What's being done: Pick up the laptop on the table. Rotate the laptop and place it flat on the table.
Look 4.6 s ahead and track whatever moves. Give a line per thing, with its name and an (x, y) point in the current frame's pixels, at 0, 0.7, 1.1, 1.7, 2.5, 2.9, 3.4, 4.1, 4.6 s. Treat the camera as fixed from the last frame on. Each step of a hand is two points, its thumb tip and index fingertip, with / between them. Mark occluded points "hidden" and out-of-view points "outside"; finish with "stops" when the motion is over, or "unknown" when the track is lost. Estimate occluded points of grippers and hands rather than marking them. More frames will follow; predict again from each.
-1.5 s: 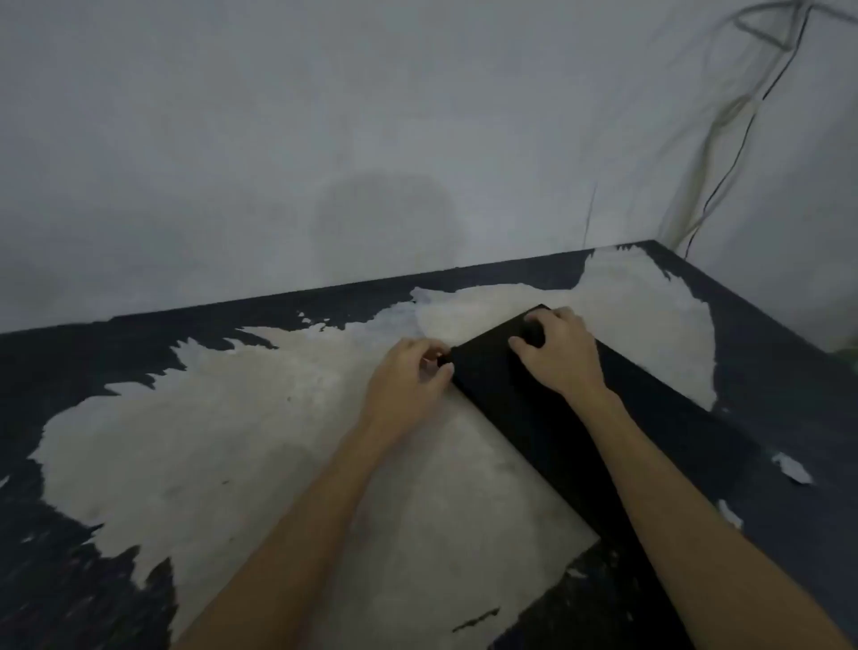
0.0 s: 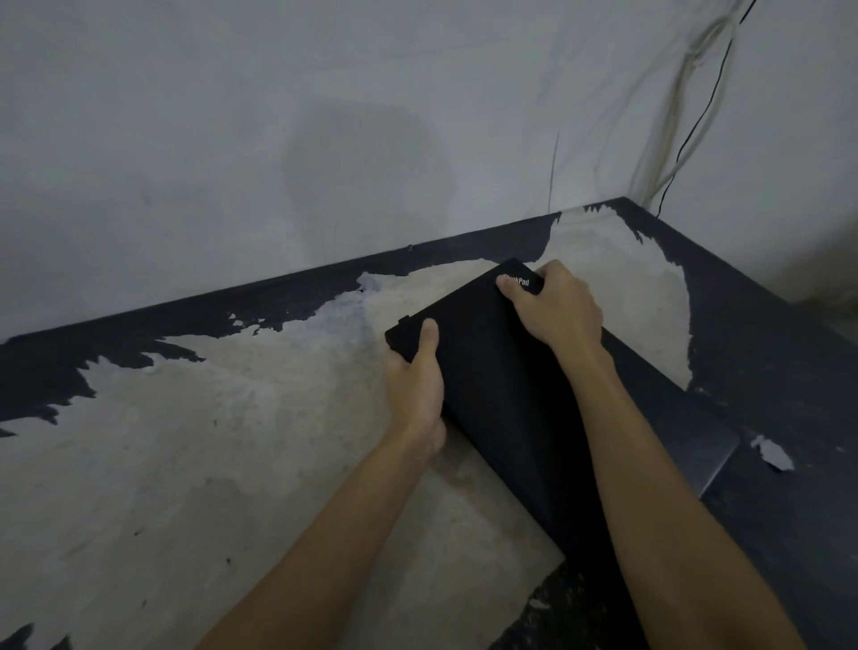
black ThinkPad laptop: (552, 409) (426, 406) (390, 406) (265, 359) (279, 314) (257, 298) (219, 340) (271, 368) (295, 373)
left hand: (431, 322)/(426, 330) (328, 274)/(344, 298) (301, 272)/(315, 291) (159, 326)/(180, 318) (169, 319)/(92, 301) (130, 315)/(67, 294) (77, 336)/(25, 308) (155, 349)/(129, 322) (185, 358)/(149, 354)
right hand: (503, 272)/(535, 285) (431, 279)/(445, 275) (418, 271)/(410, 294) (356, 248)/(354, 270) (392, 282)/(385, 291) (369, 266)/(377, 259) (366, 266)/(344, 260) (357, 313)/(371, 276) (370, 319)/(390, 284)

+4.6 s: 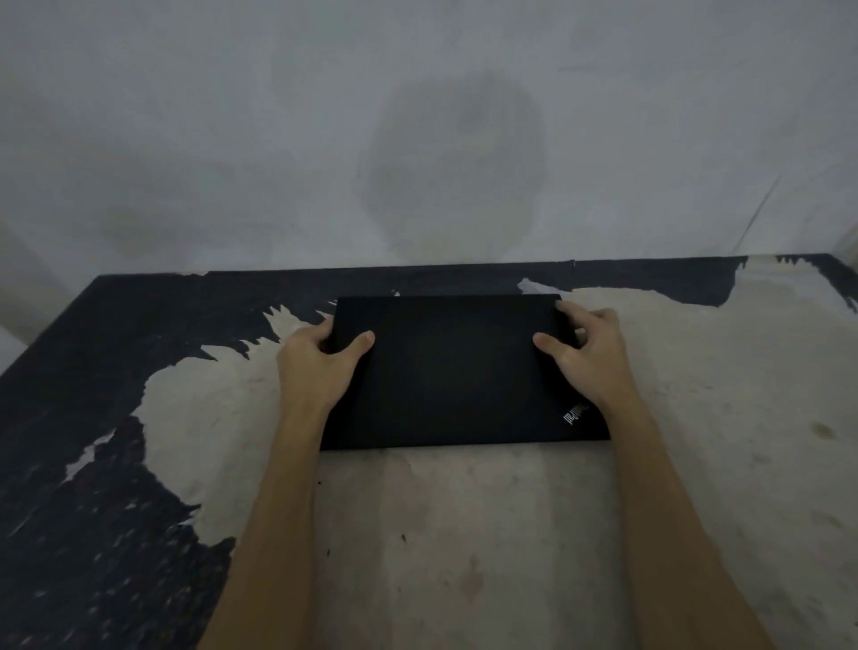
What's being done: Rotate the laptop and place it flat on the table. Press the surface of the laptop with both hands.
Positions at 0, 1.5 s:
left hand: (368, 329)/(330, 316) (448, 441)/(429, 351)
right hand: (540, 331)/(562, 298) (466, 442)/(482, 338)

